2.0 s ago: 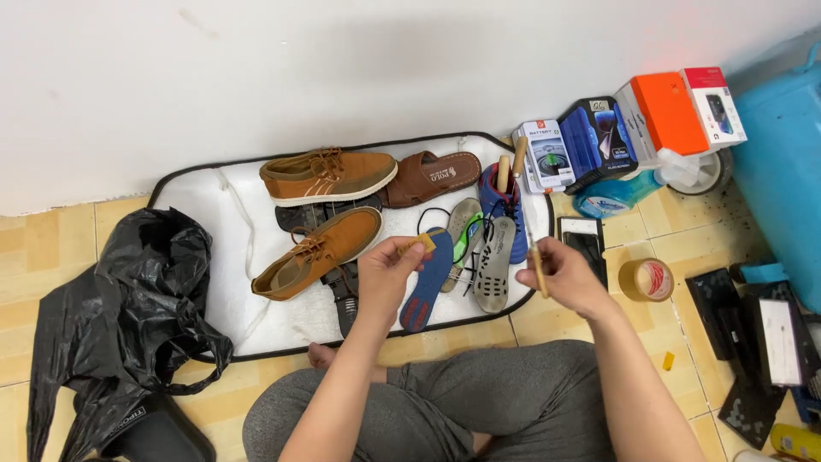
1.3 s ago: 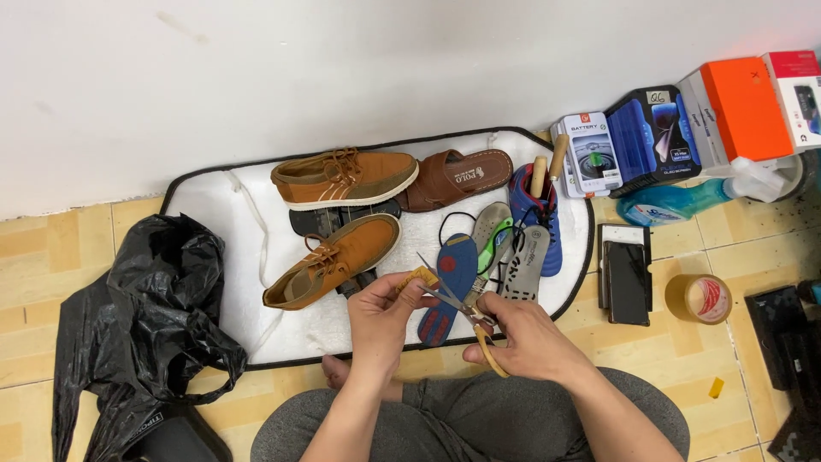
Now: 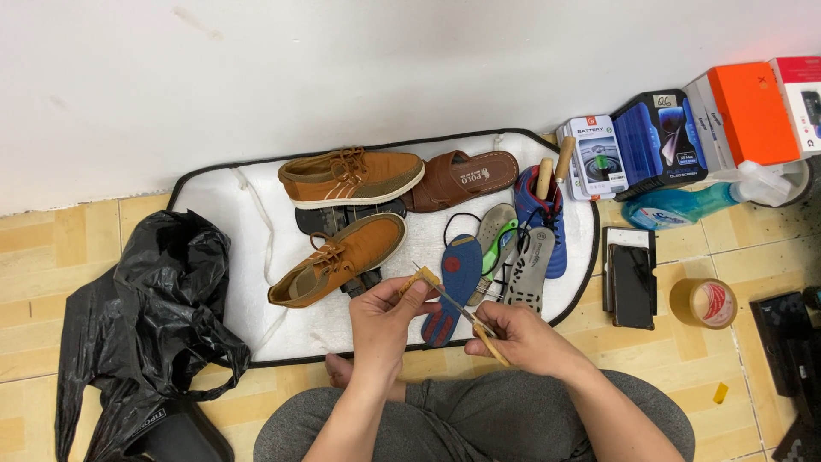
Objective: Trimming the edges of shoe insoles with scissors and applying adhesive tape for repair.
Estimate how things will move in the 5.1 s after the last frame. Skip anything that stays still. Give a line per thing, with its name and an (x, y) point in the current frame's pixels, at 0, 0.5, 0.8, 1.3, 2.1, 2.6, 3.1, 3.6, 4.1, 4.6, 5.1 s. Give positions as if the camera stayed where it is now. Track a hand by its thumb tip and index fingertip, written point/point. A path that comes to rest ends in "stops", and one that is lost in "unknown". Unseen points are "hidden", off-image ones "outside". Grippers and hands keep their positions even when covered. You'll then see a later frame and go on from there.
scissors with tan handles: (470, 317) (469, 315) (468, 315) (468, 314) (472, 296) (473, 295) (469, 297) (477, 292) (606, 236) (572, 266) (586, 265)
wide piece of brown tape: (425, 278) (424, 277) (423, 279) (419, 281) (408, 275) (373, 252) (368, 255) (364, 255) (359, 251) (374, 250) (428, 331)
thin strip of brown tape: hidden hidden hidden hidden hidden (424, 274) (419, 282) (416, 277) (412, 270) (434, 284) (474, 319)
left hand: (422, 286)/(428, 280) (422, 285)/(427, 279) (422, 286)/(427, 280) (422, 288)/(427, 281) (417, 285)/(420, 271) (405, 282)/(371, 242) (411, 279)/(368, 245) (406, 279)/(363, 245) (399, 270)/(358, 240) (423, 283)/(368, 237) (453, 320)/(439, 342)
right hand: (464, 351)/(484, 345) (463, 347)/(484, 343) (463, 349)/(487, 342) (464, 348)/(489, 344) (469, 323)/(495, 312) (487, 309)/(503, 299) (489, 307)/(501, 296) (493, 307)/(507, 290) (592, 252)/(607, 265) (564, 283)/(576, 291) (485, 308)/(477, 319)

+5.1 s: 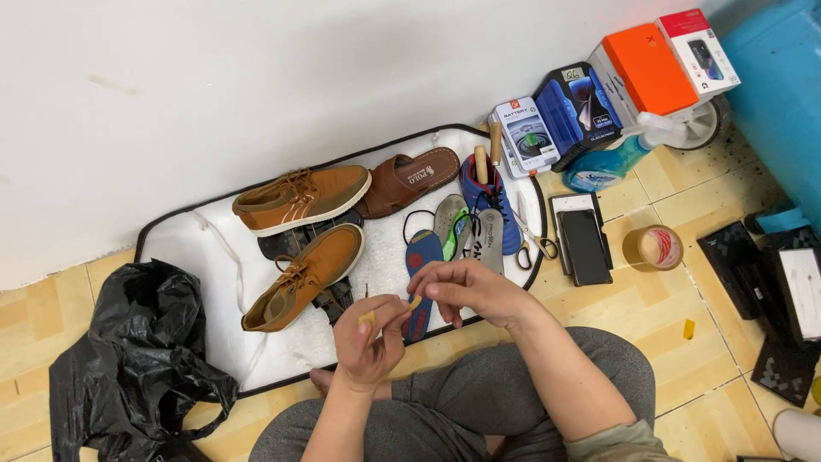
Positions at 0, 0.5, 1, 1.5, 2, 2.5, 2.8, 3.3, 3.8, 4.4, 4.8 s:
blue insole with red marks: (421, 276) (421, 276) (421, 276) (415, 281) (416, 280) (403, 269) (397, 265) (390, 266) (380, 265) (365, 276) (361, 278)
wide piece of brown tape: (367, 320) (384, 320) (333, 288) (321, 293) (310, 287) (300, 262) (303, 261) (307, 265) (307, 265) (283, 268) (285, 264)
thin strip of brown tape: (416, 302) (422, 302) (444, 222) hidden hidden hidden hidden hidden hidden hidden hidden
left hand: (397, 307)/(368, 325) (405, 305)/(396, 319) (375, 285)/(328, 277) (363, 285)/(311, 274) (354, 284)/(296, 272) (356, 283)/(292, 259) (359, 284)/(293, 260) (360, 284)/(296, 264) (363, 273)/(297, 267) (335, 264)/(269, 265) (342, 267)/(270, 265)
right hand: (429, 291)/(425, 302) (428, 298)/(432, 305) (438, 237)/(445, 224) (404, 277)/(429, 227) (408, 275)/(432, 227) (395, 273)/(416, 220) (393, 276)/(407, 224) (389, 281)/(400, 228) (383, 286)/(393, 235) (373, 289)/(378, 256) (370, 293)/(373, 261)

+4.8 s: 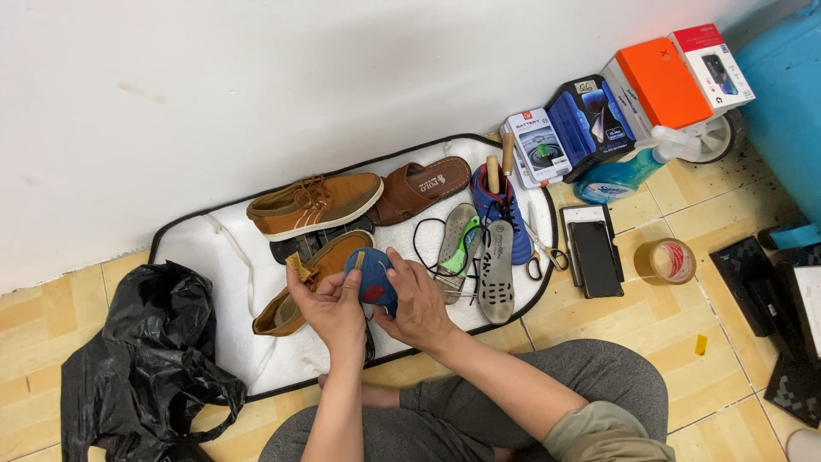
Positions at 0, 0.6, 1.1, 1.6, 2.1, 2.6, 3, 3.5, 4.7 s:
blue insole with red marks: (375, 282) (380, 279) (374, 288) (387, 298) (416, 276) (415, 276) (413, 279) (430, 266) (433, 263)
wide piece of brown tape: (299, 267) (301, 270) (303, 268) (325, 267) (347, 259) (354, 261) (347, 262) (364, 264) (369, 274)
thin strip of brown tape: hidden hidden (375, 281) (394, 299) hidden hidden hidden (416, 294) (419, 290)
left hand: (355, 271)/(285, 267) (339, 277)/(286, 267) (351, 273)/(292, 262) (363, 278)/(324, 258) (384, 286)/(339, 252) (396, 298)/(345, 253) (382, 287)/(339, 256) (403, 298)/(361, 258) (407, 306)/(367, 268)
right hand: (382, 297)/(387, 265) (383, 295)/(391, 260) (380, 303)/(380, 276) (403, 309)/(397, 294) (421, 295)/(425, 267) (418, 299)/(427, 266) (409, 305)/(428, 258) (428, 302)/(425, 301) (430, 297)/(427, 296)

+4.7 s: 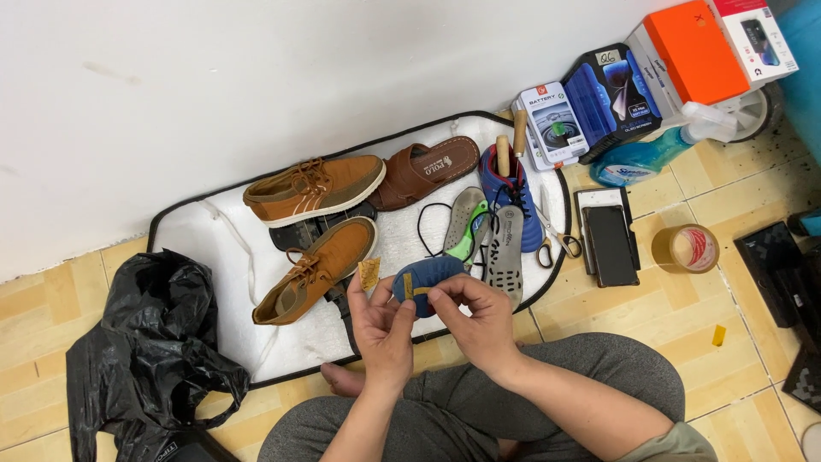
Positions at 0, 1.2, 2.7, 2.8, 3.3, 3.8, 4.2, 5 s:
right hand: (434, 299)/(431, 298) (432, 299)/(430, 300) (432, 300)/(433, 301) (432, 299)/(433, 301) (431, 298)/(432, 300) (435, 292)/(428, 301) (441, 284)/(427, 295) (418, 292)/(427, 282)

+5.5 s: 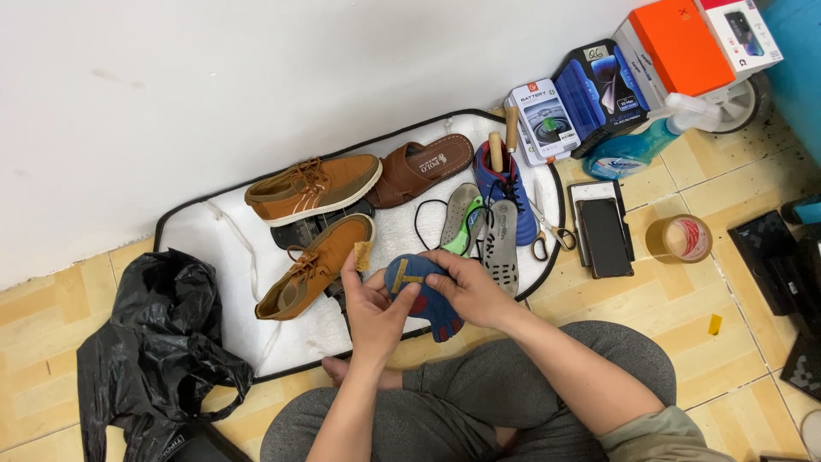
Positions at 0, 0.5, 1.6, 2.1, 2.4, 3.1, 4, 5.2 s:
blue insole with red marks: (427, 295) (413, 303) (410, 307) (416, 309) (424, 308) (418, 304) (443, 333) (404, 311)
wide piece of brown tape: (363, 255) (360, 248) (366, 248) (374, 255) (379, 254) (373, 254) (417, 262) (441, 279)
thin strip of brown tape: (413, 278) (416, 277) (416, 281) (425, 292) (431, 291) (422, 286) (455, 321) (399, 271)
left hand: (414, 289)/(354, 248) (378, 273)/(355, 241) (407, 286)/(361, 242) (413, 293)/(372, 247) (415, 295)/(376, 247) (410, 292)/(371, 247) (437, 317)/(421, 255) (393, 283)/(389, 258)
right hand: (432, 275)/(413, 263) (435, 280)/(425, 264) (414, 288)/(418, 264) (441, 260)/(421, 259) (444, 248)/(426, 248) (426, 281)/(420, 249) (431, 269)/(429, 255) (455, 266)/(454, 276)

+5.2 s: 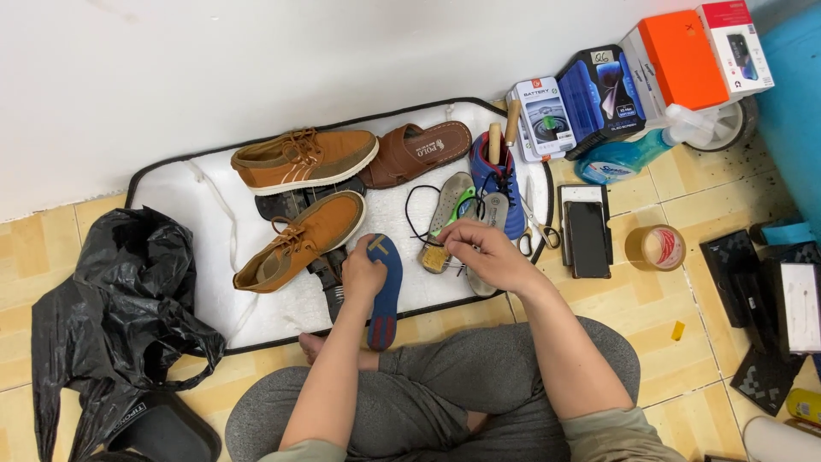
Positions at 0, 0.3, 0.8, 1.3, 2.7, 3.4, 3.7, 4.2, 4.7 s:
scissors with tan handles: (532, 223) (532, 223) (531, 220) (530, 217) (456, 233) (428, 268) (424, 279) stops
wide piece of brown tape: (434, 258) (439, 265) (426, 255) (403, 241) (414, 250) (371, 238) stops
left hand: (376, 262)/(373, 236) (442, 264)/(434, 251) (418, 257)/(418, 257) (404, 247)/(396, 245) (408, 256)/(404, 250) (369, 241)/(365, 245) stops
right hand: (449, 247)/(446, 256) (450, 247)/(450, 261) (505, 201)/(497, 187) (530, 235)/(550, 231) (428, 258)/(444, 241) (421, 301)/(436, 281) (419, 309)/(431, 295) (420, 303)/(429, 302) (417, 307)/(434, 304)

